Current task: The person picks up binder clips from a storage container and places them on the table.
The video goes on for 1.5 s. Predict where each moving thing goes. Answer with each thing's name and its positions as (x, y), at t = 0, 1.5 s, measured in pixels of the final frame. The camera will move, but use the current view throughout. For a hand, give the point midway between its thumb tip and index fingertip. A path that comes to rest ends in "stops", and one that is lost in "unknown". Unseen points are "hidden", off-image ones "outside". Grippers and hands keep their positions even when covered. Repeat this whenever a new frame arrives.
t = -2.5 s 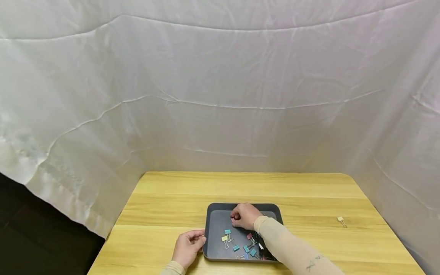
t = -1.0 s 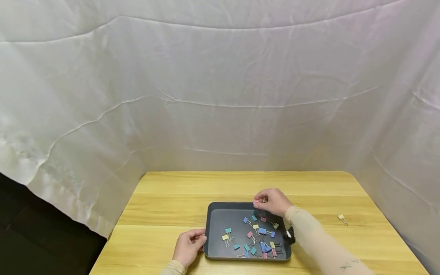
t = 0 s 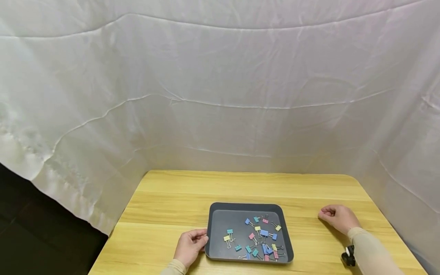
right hand: (320, 213) (312, 202)

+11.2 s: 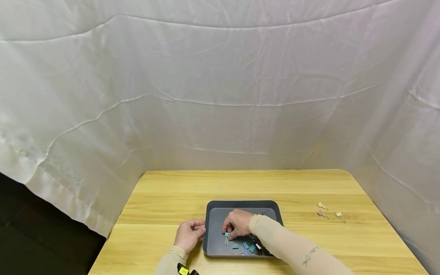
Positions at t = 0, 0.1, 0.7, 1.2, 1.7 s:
teal binder clip: (227, 235) (228, 236) (226, 235) (235, 222) (269, 206)
right hand: (228, 236) (228, 237) (228, 237) (237, 224) (271, 209)

